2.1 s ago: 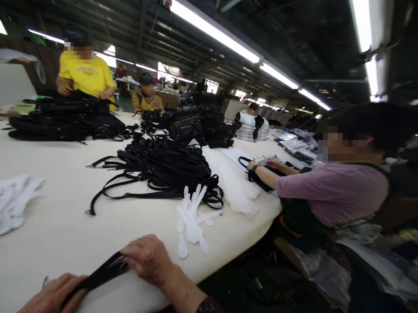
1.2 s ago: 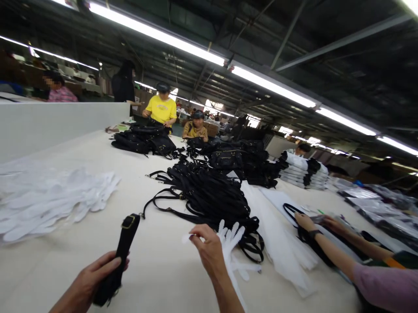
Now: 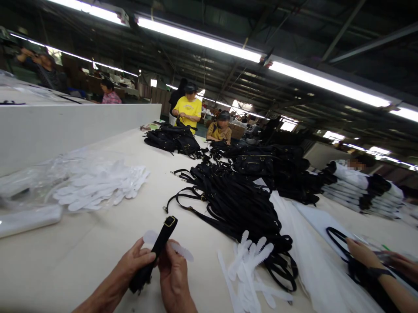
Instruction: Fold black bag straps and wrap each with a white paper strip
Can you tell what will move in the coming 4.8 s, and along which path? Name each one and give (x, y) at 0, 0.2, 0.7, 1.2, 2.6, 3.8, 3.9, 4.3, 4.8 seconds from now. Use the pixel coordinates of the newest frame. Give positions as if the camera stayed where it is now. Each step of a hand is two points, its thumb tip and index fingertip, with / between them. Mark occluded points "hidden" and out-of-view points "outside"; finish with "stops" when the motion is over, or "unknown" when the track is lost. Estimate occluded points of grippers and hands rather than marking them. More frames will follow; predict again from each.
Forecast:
black bag strap: (154, 254) (154, 253) (151, 254) (150, 259) (146, 261) (148, 265) (148, 266) (147, 270) (147, 276)
white paper strip: (168, 244) (167, 246) (158, 258) hidden (155, 258) (156, 263) (156, 263) (156, 259) (157, 259)
left hand: (155, 250)/(156, 236) (155, 251)/(157, 246) (146, 258)/(153, 248) (145, 262)/(153, 252) (142, 262)/(149, 253) (143, 269)/(152, 248) stops
right hand: (167, 242)/(166, 243) (167, 244)/(166, 243) (155, 273)/(154, 266) (163, 278)/(153, 278) (156, 257)/(153, 258) (159, 256)/(155, 257) (159, 257)/(156, 254) (160, 257)/(156, 248) (161, 261)/(157, 259)

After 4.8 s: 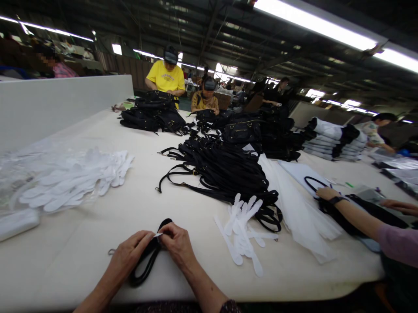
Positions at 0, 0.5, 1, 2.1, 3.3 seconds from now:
black bag strap: (150, 251) (150, 250) (149, 251) (150, 236) (162, 256)
white paper strip: (158, 236) (157, 236) (154, 235) (158, 234) (165, 254)
right hand: (162, 236)/(158, 235) (160, 237)/(156, 228) (157, 237)/(152, 228) (169, 246)/(161, 247) (164, 248)/(162, 238)

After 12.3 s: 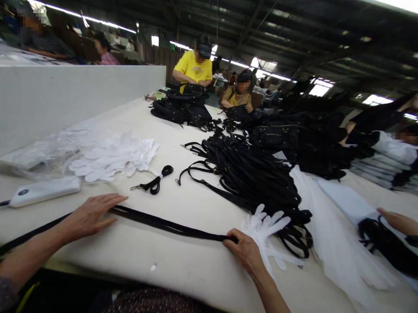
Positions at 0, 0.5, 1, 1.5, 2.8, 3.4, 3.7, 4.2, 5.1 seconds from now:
black bag strap: (144, 218) (151, 218) (141, 209) (129, 203) (175, 213) (173, 219) (175, 220) (180, 228) (177, 227)
left hand: (113, 216)/(122, 199) (141, 212)/(143, 213) (129, 203)/(134, 204) (100, 202)/(105, 199) (173, 218)/(171, 219) (171, 222)/(170, 223) (178, 230)/(186, 220) (181, 230)/(187, 228) (181, 228)/(183, 230)
right hand: (227, 239)/(228, 240) (216, 242)/(216, 233) (208, 233)/(206, 235) (207, 230)/(205, 231) (202, 234)/(200, 235) (193, 250)/(199, 234) (202, 242)/(200, 234) (205, 269)/(211, 266) (211, 253)/(208, 252)

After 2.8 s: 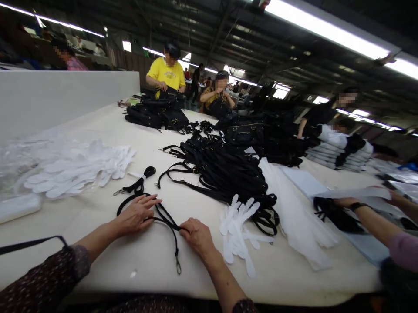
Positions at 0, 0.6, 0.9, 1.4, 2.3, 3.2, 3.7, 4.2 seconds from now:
black bag strap: (154, 214) (153, 219) (154, 221) (160, 227) (157, 227) (160, 232) (164, 237) (155, 239)
left hand: (153, 219)/(151, 221) (151, 223)/(150, 225) (159, 230)/(166, 219) (162, 229)/(168, 227) (161, 227)/(164, 229) (162, 232)/(162, 235) (155, 240)/(162, 236) (126, 241)/(133, 237)
right hand: (183, 229)/(181, 231) (174, 245)/(179, 229) (183, 237)/(180, 229) (187, 260)/(192, 256) (191, 245)/(188, 245) (205, 234)/(201, 234) (179, 234)/(178, 236) (183, 235)/(182, 237)

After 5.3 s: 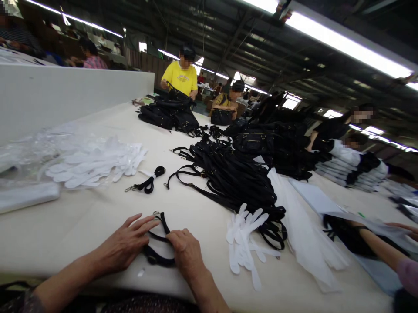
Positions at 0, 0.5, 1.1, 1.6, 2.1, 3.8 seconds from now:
black bag strap: (161, 244) (156, 249) (143, 242) (141, 241) (141, 241) (149, 240)
left hand: (143, 243)/(145, 246) (147, 242)/(149, 245) (137, 241)/(146, 224) (129, 227)/(140, 219) (132, 228)/(144, 219) (129, 242)/(127, 247)
right hand: (174, 241)/(167, 239) (166, 244)/(158, 240) (159, 243)/(156, 239) (159, 243)/(155, 241) (158, 243)/(152, 240) (163, 252)/(165, 249)

